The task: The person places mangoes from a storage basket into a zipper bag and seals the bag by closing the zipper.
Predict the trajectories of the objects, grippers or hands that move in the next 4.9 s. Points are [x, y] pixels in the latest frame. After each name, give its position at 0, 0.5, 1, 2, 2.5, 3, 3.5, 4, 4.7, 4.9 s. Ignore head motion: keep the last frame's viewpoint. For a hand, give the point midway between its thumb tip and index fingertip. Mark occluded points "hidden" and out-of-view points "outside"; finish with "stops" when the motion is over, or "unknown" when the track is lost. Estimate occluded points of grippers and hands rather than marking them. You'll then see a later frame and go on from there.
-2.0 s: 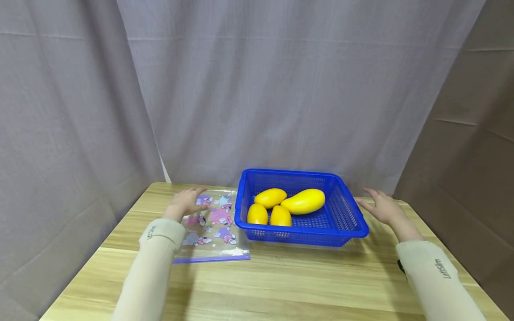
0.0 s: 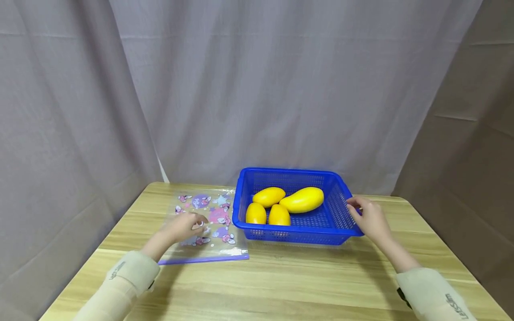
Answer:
clear zipper bag with cartoon print: [206, 225] [206, 225] [206, 225] [194, 226] [188, 228] stops
left hand: [216, 225] [206, 229] [201, 240] [193, 249] [189, 252] [197, 245] [203, 260] [200, 260] [194, 249] [195, 245]
right hand: [355, 203] [345, 207] [325, 212] [267, 239] [248, 255] [235, 254] [232, 253] [231, 254] [224, 255] [226, 251]

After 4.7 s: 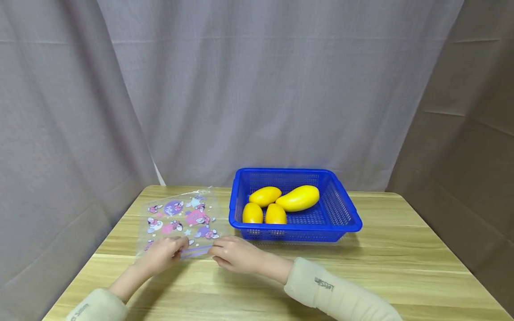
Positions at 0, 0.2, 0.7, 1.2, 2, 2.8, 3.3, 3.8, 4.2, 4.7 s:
left hand: [190, 250] [192, 246] [194, 239] [182, 231] [173, 222] [178, 223] [178, 224] [181, 224] [181, 225] [175, 225]
right hand: [221, 255] [223, 251] [220, 235] [214, 221] [216, 224] [220, 235] [223, 244] [226, 241] [228, 239] [235, 237]

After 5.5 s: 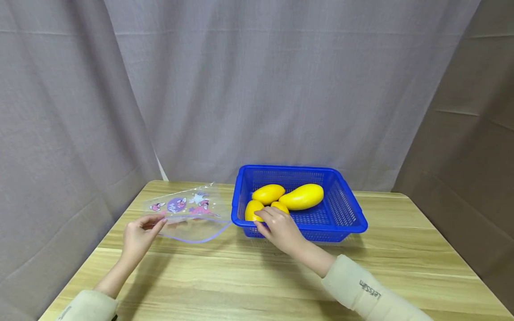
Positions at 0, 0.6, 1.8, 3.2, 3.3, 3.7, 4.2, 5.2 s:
right hand: [263, 218] [276, 210] [282, 207] [279, 208] [281, 210] [279, 208] [283, 207] [290, 201]

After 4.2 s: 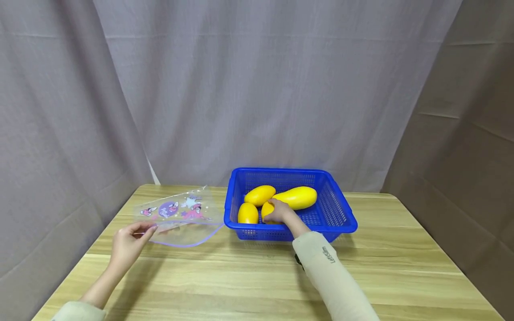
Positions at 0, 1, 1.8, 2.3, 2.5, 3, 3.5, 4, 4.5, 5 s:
yellow mango: [271, 212] [277, 209] [280, 212] [278, 210] [277, 209] [274, 207] [272, 207] [269, 207] [264, 205] [256, 209]
right hand: [275, 209] [282, 203] [286, 205] [286, 204] [284, 204] [283, 202] [284, 202] [284, 201] [279, 200] [273, 204]

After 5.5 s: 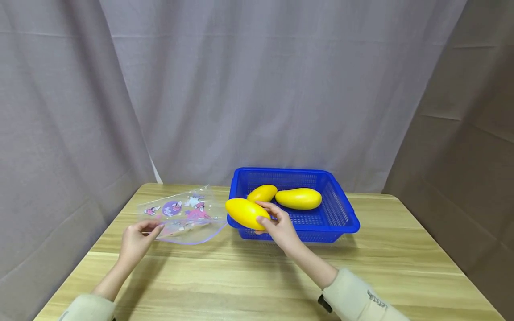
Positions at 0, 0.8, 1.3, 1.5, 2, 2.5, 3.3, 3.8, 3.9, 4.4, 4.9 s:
yellow mango: [248, 214] [229, 230] [219, 238] [217, 240] [215, 243] [215, 248] [213, 249] [210, 247] [209, 248] [203, 249] [200, 247]
right hand: [264, 209] [244, 223] [231, 234] [228, 236] [223, 239] [224, 245] [219, 251] [218, 250] [216, 250] [212, 254] [211, 250]

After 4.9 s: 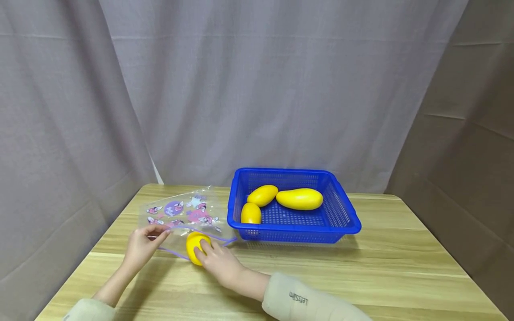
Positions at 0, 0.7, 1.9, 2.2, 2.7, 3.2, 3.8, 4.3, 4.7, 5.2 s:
yellow mango: [199, 248] [193, 243] [195, 230] [196, 223] stops
right hand: [211, 251] [205, 249] [203, 243] [205, 239] [206, 238] [201, 249] [204, 240] [214, 232] [224, 227] [234, 222]

